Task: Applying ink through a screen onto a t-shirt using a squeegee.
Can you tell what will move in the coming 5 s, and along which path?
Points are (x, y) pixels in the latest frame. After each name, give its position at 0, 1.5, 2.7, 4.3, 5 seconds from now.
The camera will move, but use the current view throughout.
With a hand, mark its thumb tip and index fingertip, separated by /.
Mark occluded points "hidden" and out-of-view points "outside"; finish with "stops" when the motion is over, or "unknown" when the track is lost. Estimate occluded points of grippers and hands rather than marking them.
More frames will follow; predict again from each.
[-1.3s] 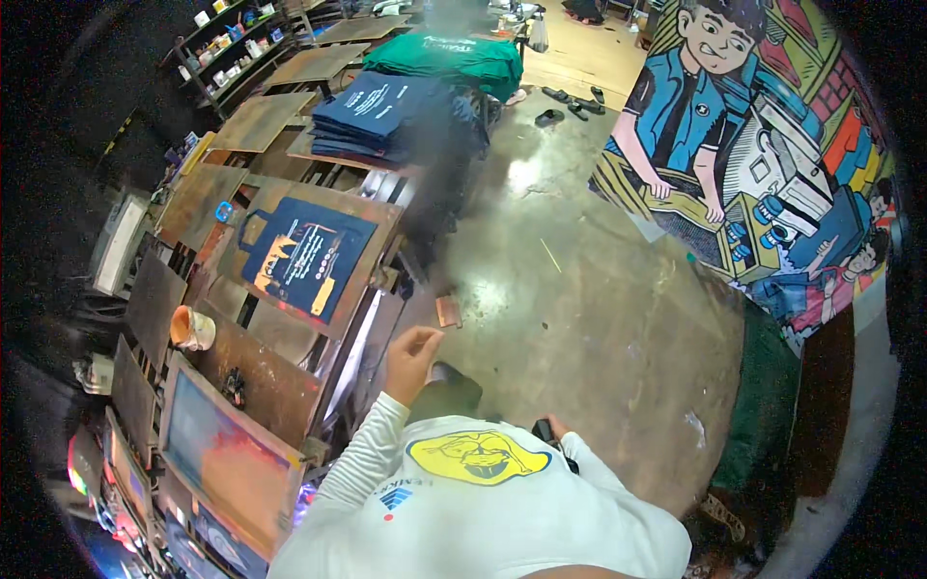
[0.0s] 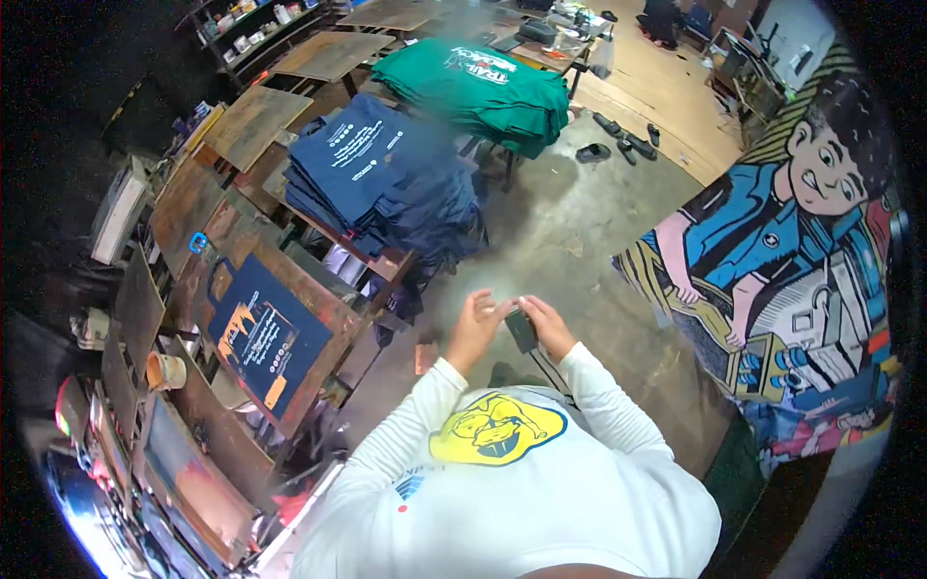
small black device with cable: (521, 330) (565, 411) hidden hidden hidden
left hand: (506, 308)/(490, 292) (389, 381)/(401, 376) (442, 353)/(447, 331) (464, 388)/(461, 387) (421, 372)/(413, 371)
right hand: (525, 300)/(514, 303) (552, 402)/(553, 409) (469, 329)/(457, 309) (482, 338)/(470, 321) (449, 341)/(437, 331)

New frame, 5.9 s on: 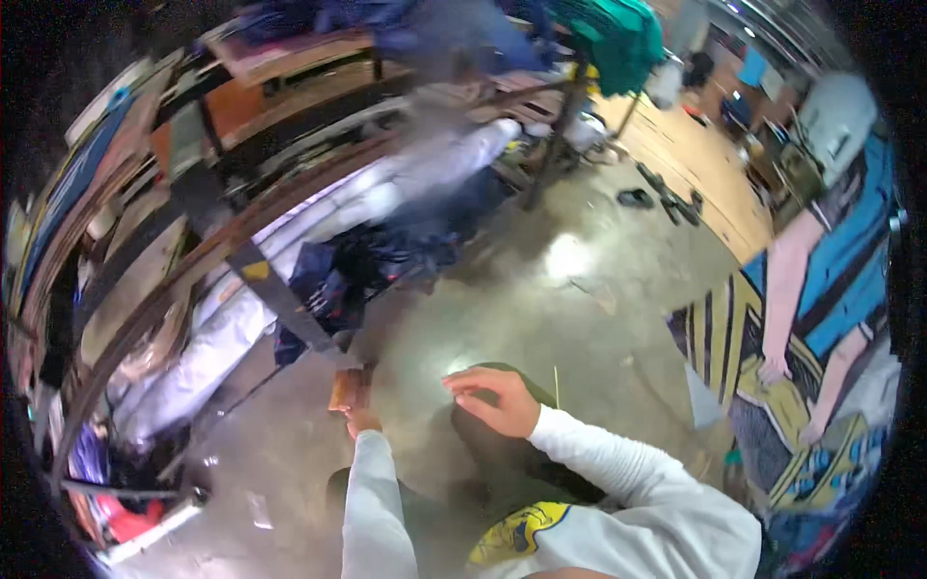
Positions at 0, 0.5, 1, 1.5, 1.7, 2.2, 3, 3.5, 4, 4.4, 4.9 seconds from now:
wooden squeegee with orange ink: (349, 391) (417, 290) hidden hidden hidden hidden hidden hidden hidden hidden hidden
left hand: (365, 411)/(358, 397) (383, 355)/(370, 349) (754, 324)/(725, 326) unknown
right hand: (464, 398)/(453, 382) (486, 406)/(475, 397) (758, 294)/(710, 342) unknown

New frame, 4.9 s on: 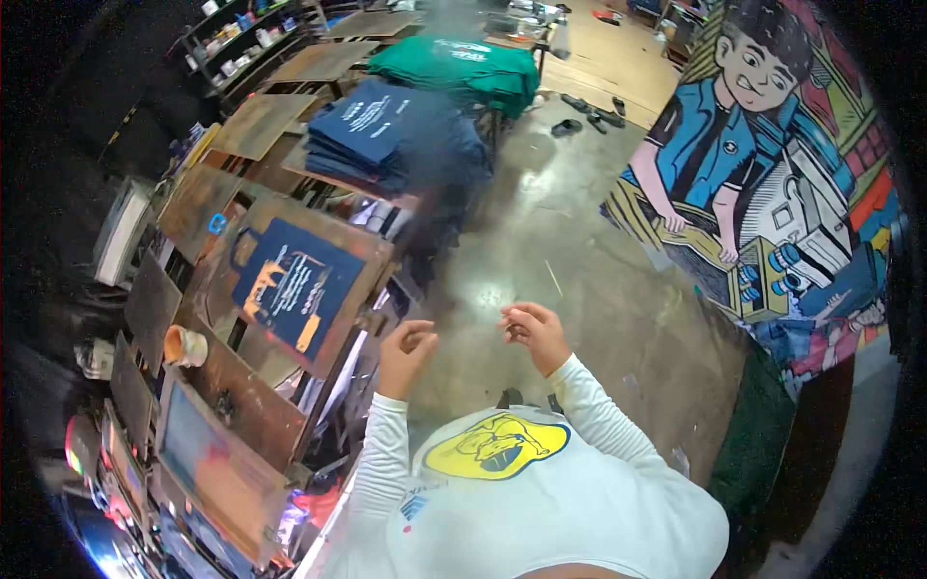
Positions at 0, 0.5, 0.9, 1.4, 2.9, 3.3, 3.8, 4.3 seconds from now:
left hand: (432, 337)/(431, 327) (480, 289)/(484, 277) (364, 273)/(358, 265) (360, 271)/(361, 275) (315, 319)/(311, 324) (317, 363)/(326, 368) (323, 366)/(325, 371) (291, 351)/(298, 354)
right hand: (514, 313)/(503, 314) (521, 243)/(507, 238) (449, 199)/(442, 196) (437, 165)/(429, 169) (347, 258)/(348, 259) (334, 258)/(336, 256) (339, 264)/(341, 268) (337, 246)/(338, 249)

